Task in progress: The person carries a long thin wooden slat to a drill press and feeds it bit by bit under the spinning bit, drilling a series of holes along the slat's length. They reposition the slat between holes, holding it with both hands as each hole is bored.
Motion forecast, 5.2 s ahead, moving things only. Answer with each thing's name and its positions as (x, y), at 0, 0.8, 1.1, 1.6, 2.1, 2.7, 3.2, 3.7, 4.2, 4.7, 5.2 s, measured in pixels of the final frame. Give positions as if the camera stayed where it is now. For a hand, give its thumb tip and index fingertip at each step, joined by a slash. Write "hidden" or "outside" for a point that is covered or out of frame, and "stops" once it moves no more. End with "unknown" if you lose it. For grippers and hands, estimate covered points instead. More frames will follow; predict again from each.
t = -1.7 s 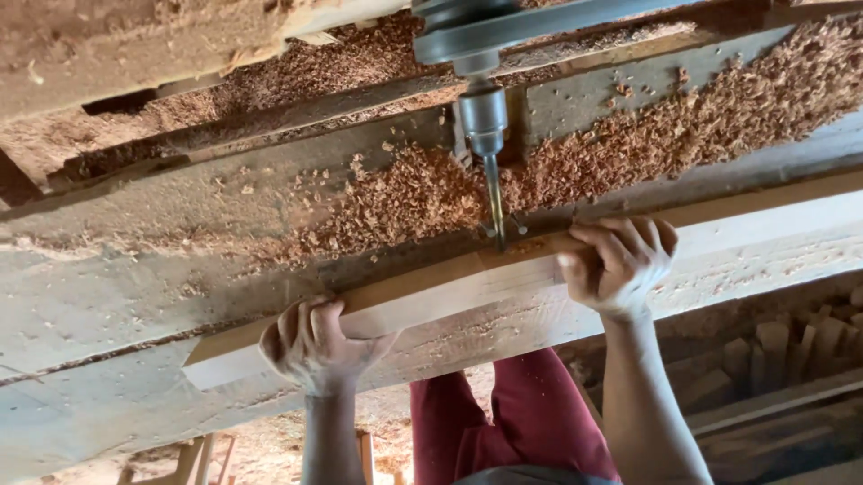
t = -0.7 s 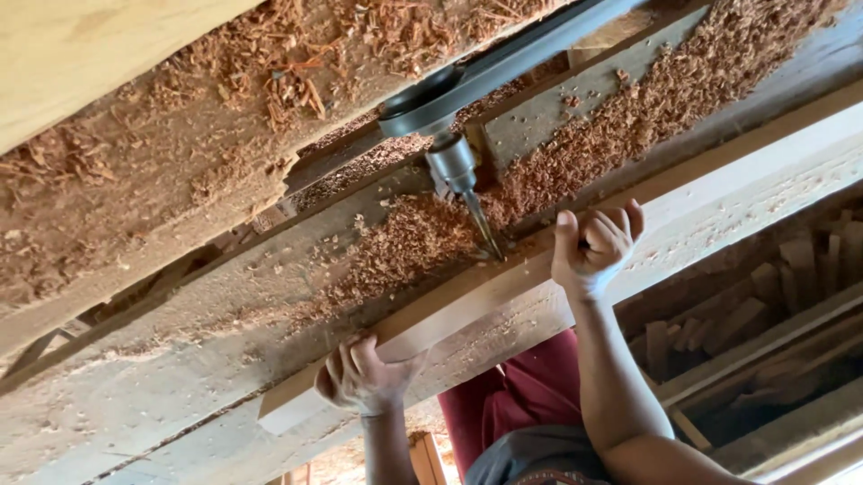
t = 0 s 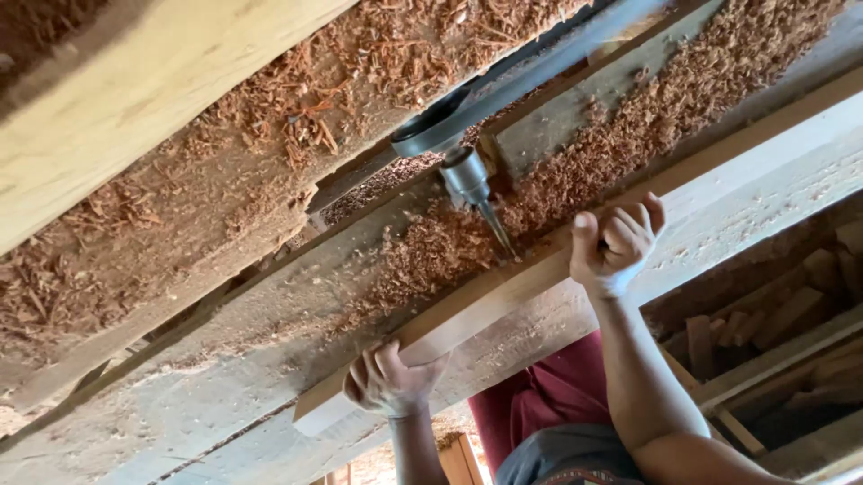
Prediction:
long pale wooden slat: (550, 265) (554, 251) (552, 261) (590, 266) (581, 267) (570, 263) (578, 264) (573, 255) (576, 264) (563, 251) (582, 257)
left hand: (444, 334)/(396, 350) (441, 331)/(390, 342) (441, 333)/(390, 336) (460, 373)/(406, 360) (451, 351)/(409, 368) (434, 335)/(393, 357) (453, 347)/(410, 369) (448, 337)/(399, 358) (461, 351)/(415, 378) (438, 328)/(384, 353) (460, 346)/(414, 366)
right hand: (582, 208)/(595, 252) (586, 202)/(588, 238) (562, 213)/(573, 221) (624, 213)/(645, 204) (623, 218)/(641, 210) (619, 214)/(637, 209) (621, 210)/(637, 200) (621, 204)/(638, 193) (619, 203)/(637, 200) (615, 203)/(634, 193) (626, 201)/(645, 199)

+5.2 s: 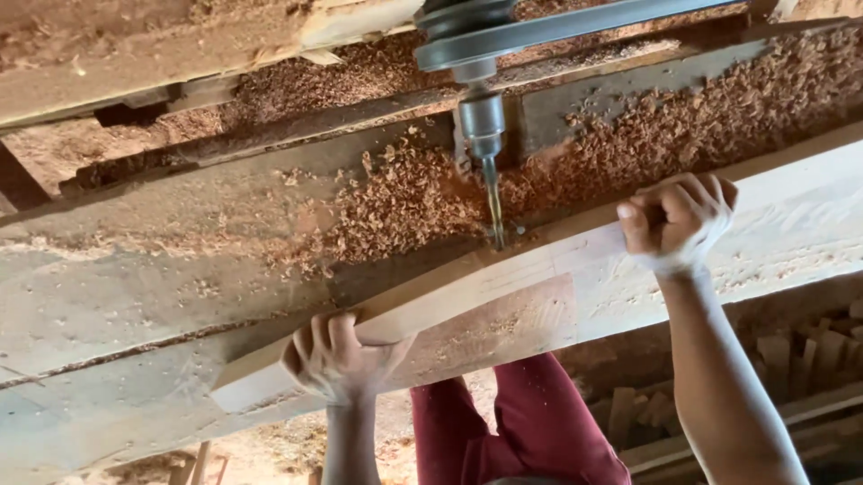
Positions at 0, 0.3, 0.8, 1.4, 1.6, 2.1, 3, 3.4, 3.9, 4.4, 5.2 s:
long pale wooden slat: (569, 249) (568, 238) (568, 248) (560, 241) (560, 250) (585, 288) (576, 267) (576, 257) (574, 248) (572, 246) (572, 231)
left hand: (411, 317)/(352, 327) (401, 297)/(344, 308) (406, 320)/(349, 323) (391, 298)/(336, 311) (396, 315)/(339, 328) (438, 352)/(377, 348) (419, 315)/(364, 314) (421, 314)/(365, 308) (420, 315)/(363, 304) (424, 310)/(367, 297) (420, 289)/(364, 286)
right hand: (629, 202)/(642, 212) (632, 187)/(645, 205) (623, 198)/(641, 209) (618, 190)/(638, 205) (621, 196)/(635, 211) (636, 239)/(658, 268) (612, 240)/(616, 239) (608, 231)/(616, 233) (637, 196)/(621, 246) (632, 199)/(618, 239) (649, 175)/(635, 228)

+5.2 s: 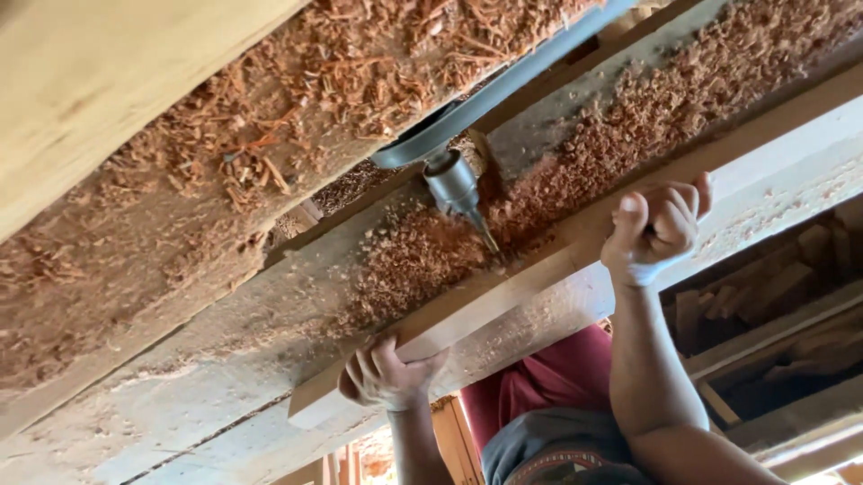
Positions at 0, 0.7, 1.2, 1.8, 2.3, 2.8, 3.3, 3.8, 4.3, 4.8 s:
long pale wooden slat: (573, 252) (561, 272) (570, 269) (568, 283) (561, 283) (563, 283) (556, 272) stops
left hand: (445, 328)/(395, 339) (440, 355)/(387, 346) (450, 349)/(389, 356) (423, 350)/(403, 363) (438, 343)/(396, 356) (435, 359)/(395, 360) (428, 352)/(380, 362) (440, 357)/(406, 374) (437, 349)/(404, 374) (441, 349)/(401, 367)
right hand: (640, 188)/(636, 237) (589, 221)/(609, 216) (587, 220)/(609, 210) (574, 249)/(598, 244) (574, 238)/(590, 242) (573, 235)/(602, 238) (568, 211)/(595, 220) (580, 219)/(608, 228) (586, 216)/(609, 225) (588, 211)/(606, 216)

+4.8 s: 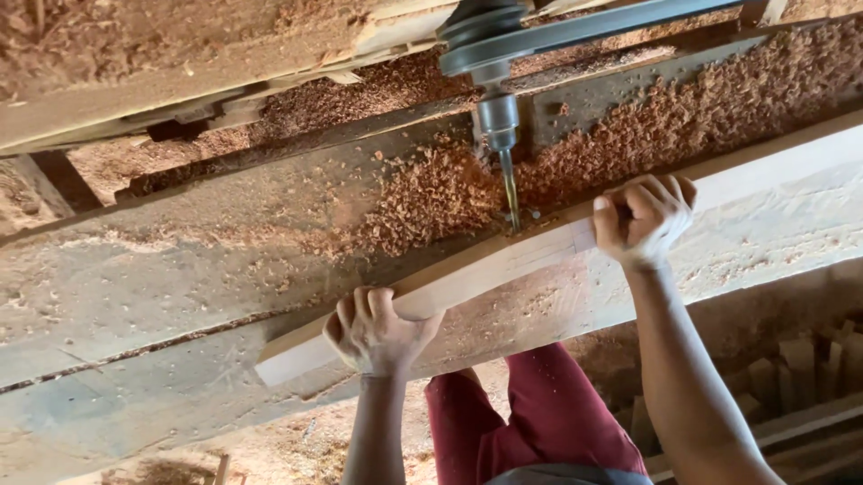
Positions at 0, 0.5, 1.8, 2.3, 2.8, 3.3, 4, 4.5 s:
long pale wooden slat: (572, 236) (572, 239) (580, 230) (580, 233) (584, 233) (583, 227) (597, 235) (597, 220)
left hand: (439, 294)/(393, 301) (420, 311)/(385, 299) (330, 309)/(318, 336) (330, 303)/(314, 326) (330, 315)/(320, 336) (313, 273)/(295, 294) (335, 309)/(333, 331) (329, 290)/(324, 312)
right hand: (604, 194)/(616, 208) (603, 191)/(620, 204) (619, 190)/(614, 206) (620, 190)/(617, 205) (614, 187)/(627, 202) (617, 188)/(625, 199) (628, 195)/(624, 211) (632, 181)/(635, 203)

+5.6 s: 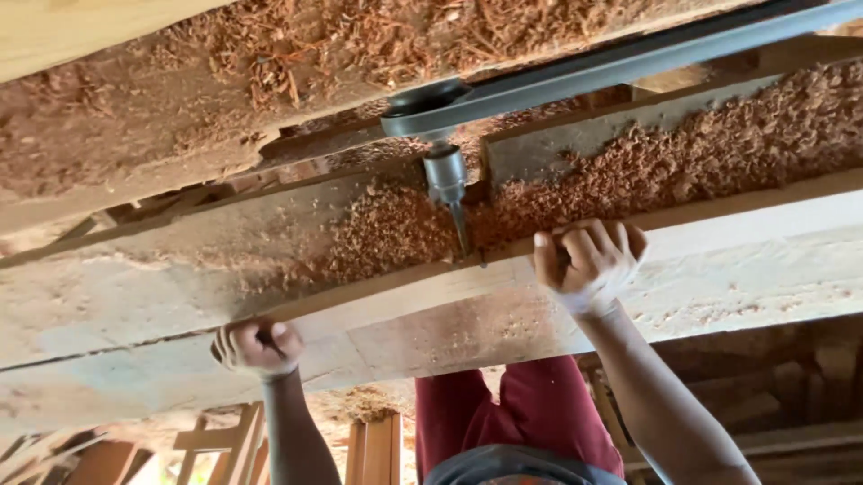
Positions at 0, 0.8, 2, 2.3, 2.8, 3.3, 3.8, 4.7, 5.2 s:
long pale wooden slat: (519, 268) (524, 270) (520, 275) (504, 282) (473, 294) (492, 288) (507, 280) stops
left hand: (275, 325)/(263, 325) (269, 353)/(272, 355) (244, 333)/(255, 339) (237, 333)/(244, 350) (222, 337)/(228, 352) (219, 331)/(229, 347) (240, 333)/(251, 348) (253, 342)/(260, 355) (248, 334)/(254, 351)
right hand: (542, 232)/(561, 253) (741, 190)/(716, 198) (664, 243)/(685, 216) (660, 249)/(667, 218) (653, 227)/(635, 235) (585, 277)/(615, 227) (587, 272)/(634, 224) (590, 269)/(647, 217) (590, 274)/(643, 219)

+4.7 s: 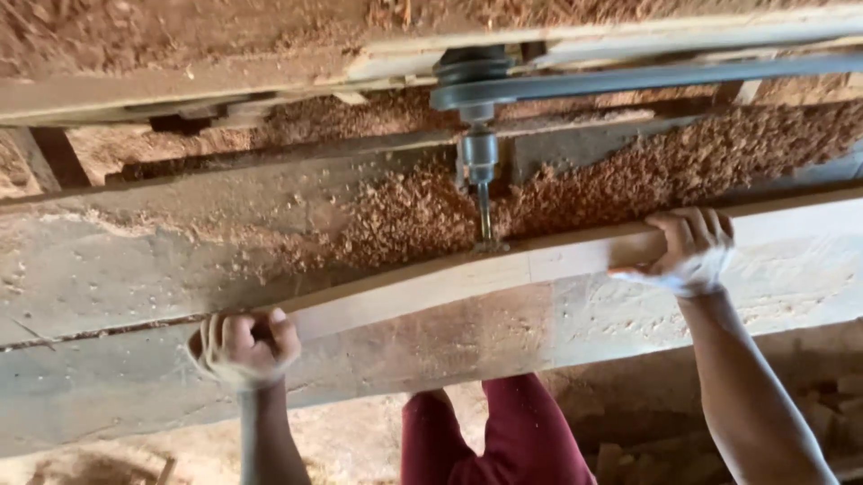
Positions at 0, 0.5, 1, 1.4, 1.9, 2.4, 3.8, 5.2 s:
long pale wooden slat: (550, 260) (547, 260) (563, 256) (558, 260) (554, 254) (541, 250) (535, 341) (450, 331)
left hand: (265, 309)/(263, 331) (260, 299)/(257, 326) (283, 302)/(283, 326) (284, 301)/(283, 324) (276, 267)/(266, 289) (262, 304)/(263, 325) (445, 350)/(449, 339) (351, 351)/(308, 334)
right hand: (609, 262)/(657, 217) (610, 267)/(653, 220) (629, 261)/(673, 212) (626, 269)/(668, 221) (620, 270)/(662, 227) (615, 258)/(659, 212) (559, 350)/(595, 302) (563, 289)/(561, 295)

